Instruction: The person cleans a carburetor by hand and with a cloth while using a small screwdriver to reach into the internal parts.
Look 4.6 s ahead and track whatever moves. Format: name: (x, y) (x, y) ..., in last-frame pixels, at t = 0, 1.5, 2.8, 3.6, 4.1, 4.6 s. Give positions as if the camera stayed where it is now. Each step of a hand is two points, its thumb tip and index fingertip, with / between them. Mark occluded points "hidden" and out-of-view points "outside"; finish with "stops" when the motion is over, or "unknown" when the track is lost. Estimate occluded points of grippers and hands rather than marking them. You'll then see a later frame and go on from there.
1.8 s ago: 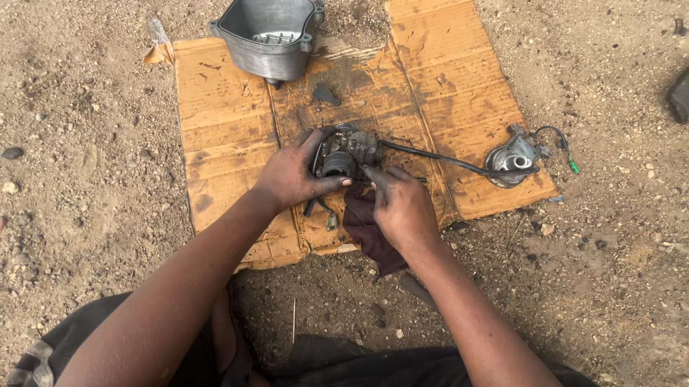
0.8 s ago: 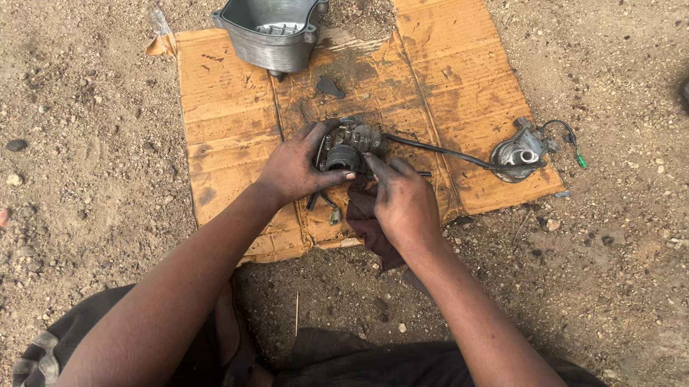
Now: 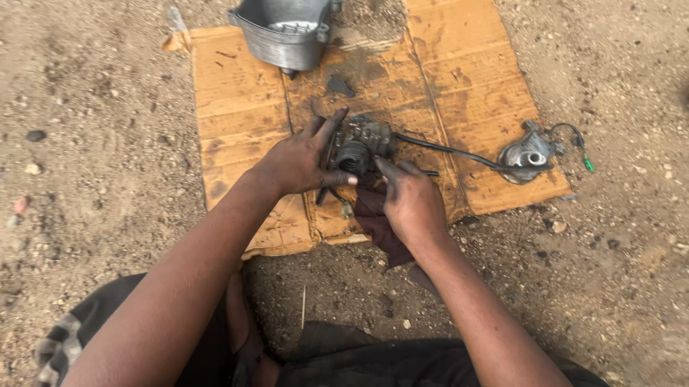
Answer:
left hand: (352, 185)/(339, 110) (283, 215)/(285, 189) (315, 198)/(337, 157) (320, 190)/(344, 159) (322, 196)/(344, 164) (319, 201)/(343, 162)
right hand: (392, 186)/(379, 161) (395, 180)/(384, 157) (389, 182)/(382, 166) (374, 195)/(376, 192) (357, 191)/(356, 195) (365, 181)/(365, 184)

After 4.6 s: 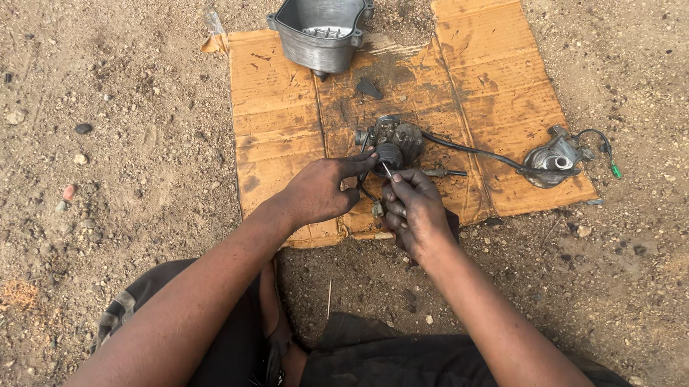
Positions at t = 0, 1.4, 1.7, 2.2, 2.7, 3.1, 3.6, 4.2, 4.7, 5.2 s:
small green-handled screwdriver: (391, 175) (400, 182) (396, 182) (398, 178) (391, 187) (395, 173) (403, 184) (424, 174) (422, 174) (409, 179)
right hand: (395, 179)/(395, 182) (415, 190)/(411, 184) (396, 185)/(396, 184) (400, 185)/(404, 181) (395, 191)/(397, 192) (397, 176)/(401, 178) (405, 187)/(411, 186) (419, 177)/(428, 173) (417, 177)/(425, 174) (414, 185)/(417, 181)

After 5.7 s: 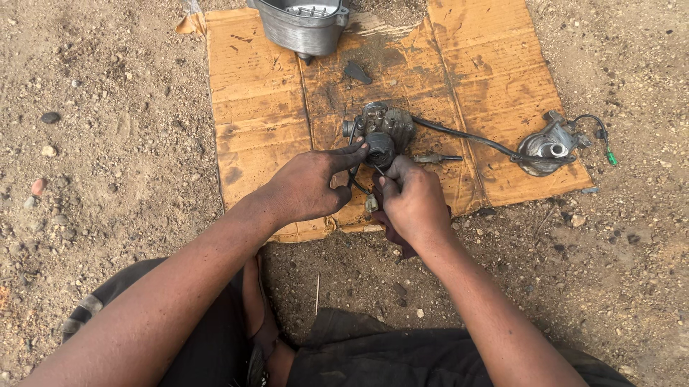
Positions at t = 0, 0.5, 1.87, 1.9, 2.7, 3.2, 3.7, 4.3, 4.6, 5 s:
maroon cloth rag: (390, 224) (390, 224) (390, 224) (390, 224) (396, 207) (400, 232) (438, 187) (433, 216) (421, 222) (407, 225)
small green-handled screwdriver: (383, 175) (394, 160) (464, 152) (460, 154) (466, 188) stops
left hand: (342, 191)/(365, 146) (341, 191)/(366, 146) (330, 168)/(355, 136) (332, 169)/(357, 129) (372, 177)/(375, 128) (377, 169)/(385, 150) (380, 178)/(382, 128) stops
right hand: (383, 178)/(387, 183) (396, 166)/(400, 166) (448, 164)/(455, 155) (445, 168)/(452, 153) (395, 162)/(403, 148) (393, 174)/(391, 168) (477, 132)/(446, 134) (485, 164)/(491, 152) (442, 167)/(450, 159) (401, 161)/(403, 151)

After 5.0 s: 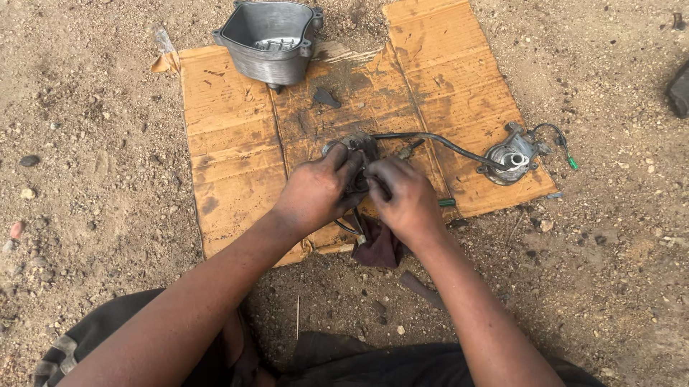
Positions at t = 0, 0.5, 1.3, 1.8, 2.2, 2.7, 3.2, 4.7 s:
maroon cloth rag: (381, 245) (373, 251) (377, 250) (362, 256) (361, 262) (371, 260) stops
right hand: (374, 183)/(375, 173) (375, 195)/(371, 186) (403, 183)/(389, 182) (374, 175)/(372, 167) (383, 198)/(365, 167) (400, 173)/(397, 168) (387, 202)/(362, 184) (380, 203)/(347, 171)

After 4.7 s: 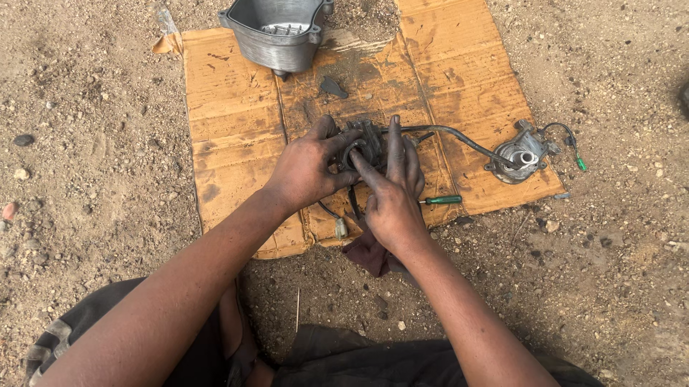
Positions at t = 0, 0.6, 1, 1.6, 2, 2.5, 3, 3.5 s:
maroon cloth rag: (370, 252) (370, 252) (370, 252) (375, 243) (393, 243) (393, 235) (386, 245) (386, 245)
small green-handled screwdriver: (437, 200) (437, 200) (437, 200) (437, 200) (433, 203) (439, 163) (394, 164) (385, 166)
left hand: (354, 182)/(359, 130) (360, 186)/(362, 134) (356, 187)/(358, 134) (356, 188)/(359, 135) (358, 189)/(361, 135) (357, 187)/(360, 134) (357, 188)/(361, 134) (357, 192)/(368, 142)
right hand: (383, 194)/(350, 160) (394, 184)/(363, 173) (401, 204)/(393, 196) (385, 236)/(387, 233) (441, 213)/(433, 192) (456, 170)/(454, 159) (401, 171)/(397, 157) (407, 176)/(392, 159)

